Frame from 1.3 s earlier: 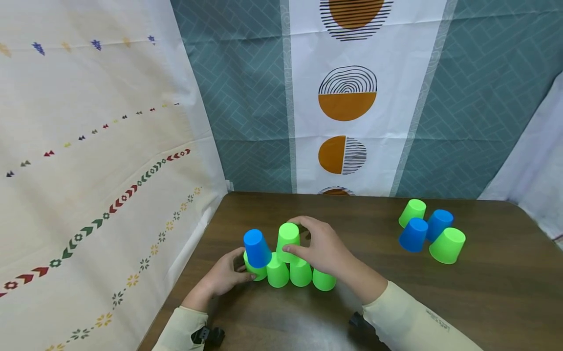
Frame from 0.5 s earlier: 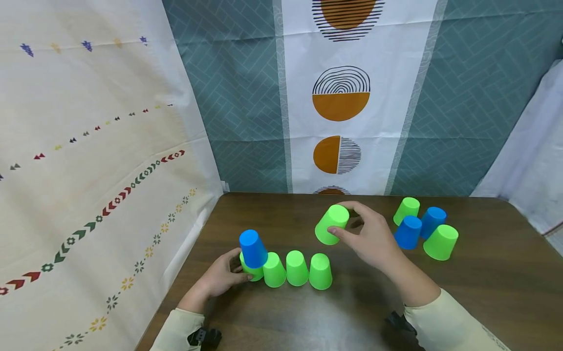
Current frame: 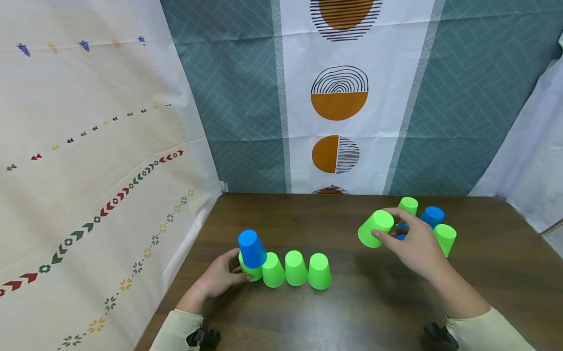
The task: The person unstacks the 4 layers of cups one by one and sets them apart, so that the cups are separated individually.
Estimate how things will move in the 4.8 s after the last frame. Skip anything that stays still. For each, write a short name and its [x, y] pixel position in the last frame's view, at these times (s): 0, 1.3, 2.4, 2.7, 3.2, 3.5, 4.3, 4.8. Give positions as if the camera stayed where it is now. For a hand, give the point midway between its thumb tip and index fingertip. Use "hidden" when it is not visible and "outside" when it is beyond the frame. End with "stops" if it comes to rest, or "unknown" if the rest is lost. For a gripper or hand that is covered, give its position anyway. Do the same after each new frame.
green plastic cup: [375, 229] [413, 248] [414, 252] [412, 252] [408, 255] stops
right hand: [375, 222] [414, 240] [415, 247] [416, 247] [412, 231] [366, 222] [260, 237] [242, 241]

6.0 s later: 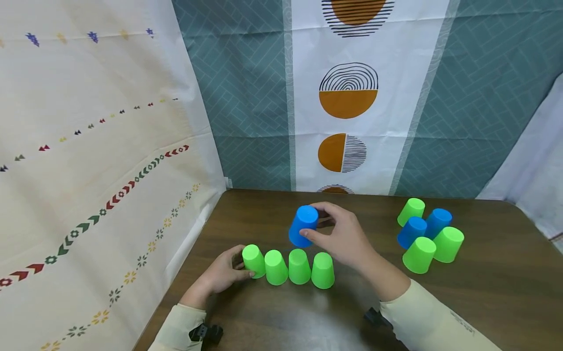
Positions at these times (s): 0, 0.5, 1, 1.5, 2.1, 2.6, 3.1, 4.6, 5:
blue plastic cup: [304, 226] [382, 226] [443, 239] [466, 256] [460, 263] [457, 265] [457, 266] [464, 265] [464, 265]
right hand: [302, 222] [385, 219] [449, 232] [470, 250] [462, 256] [458, 258] [457, 262] [440, 248] [361, 259]

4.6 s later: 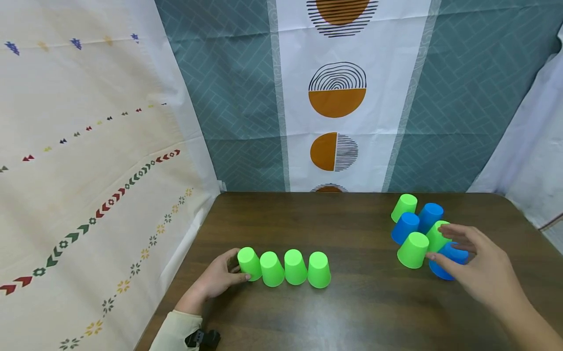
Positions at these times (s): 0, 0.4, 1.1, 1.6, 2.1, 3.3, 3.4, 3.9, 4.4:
green plastic cup: [318, 270] [318, 270] [319, 270] [324, 267] [362, 263] [416, 277] stops
right hand: [431, 243] [355, 257] [316, 266] [322, 264] [363, 258] [418, 271] stops

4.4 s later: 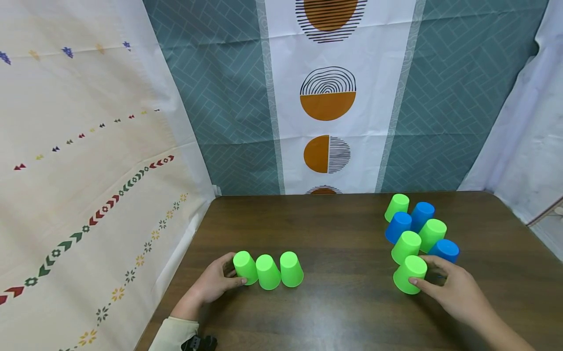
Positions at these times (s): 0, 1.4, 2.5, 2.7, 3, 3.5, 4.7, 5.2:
green plastic cup: [291, 269] [291, 269] [291, 269] [291, 269] [293, 267] [304, 264] [380, 281] [442, 273]
right hand: [411, 271] [333, 250] [285, 267] [284, 267] [287, 265] [300, 261] [379, 275] [444, 267]

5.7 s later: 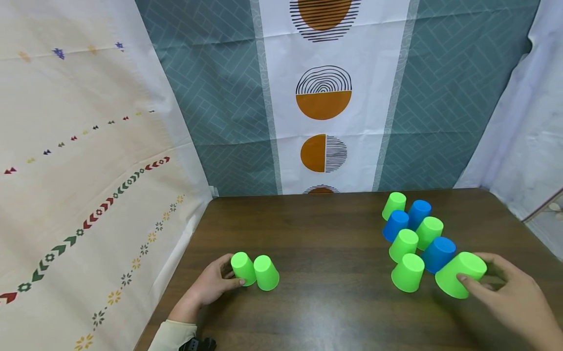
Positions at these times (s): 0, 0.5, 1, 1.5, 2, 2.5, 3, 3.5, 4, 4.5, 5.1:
green plastic cup: [459, 275] [447, 281] stops
right hand: [462, 266] [449, 274] [445, 275] [446, 275] [446, 276] [447, 272] [438, 260] [387, 253] [330, 261] [293, 262] [267, 268]

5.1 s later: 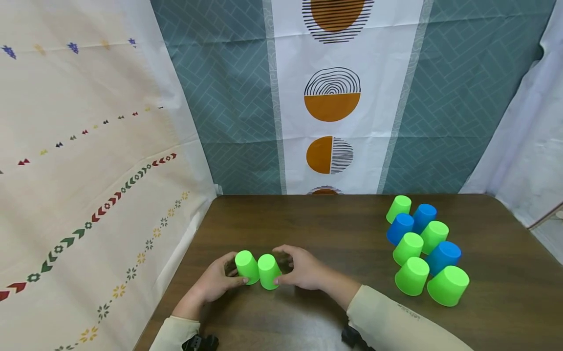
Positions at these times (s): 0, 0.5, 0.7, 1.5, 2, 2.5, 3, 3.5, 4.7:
green plastic cup: [269, 271] [269, 271] [272, 270] [342, 275] [364, 280] [369, 283] stops
green plastic cup: [247, 267] [247, 267] [247, 267] [247, 267] [247, 267] [247, 267] [247, 267] [249, 268] [293, 268]
left hand: [246, 270] [246, 270] [246, 270] [246, 270] [245, 271] [245, 271] [246, 272] [246, 272] [290, 270]
right hand: [271, 267] [264, 270] [268, 270] [338, 274] [361, 280] [367, 282] stops

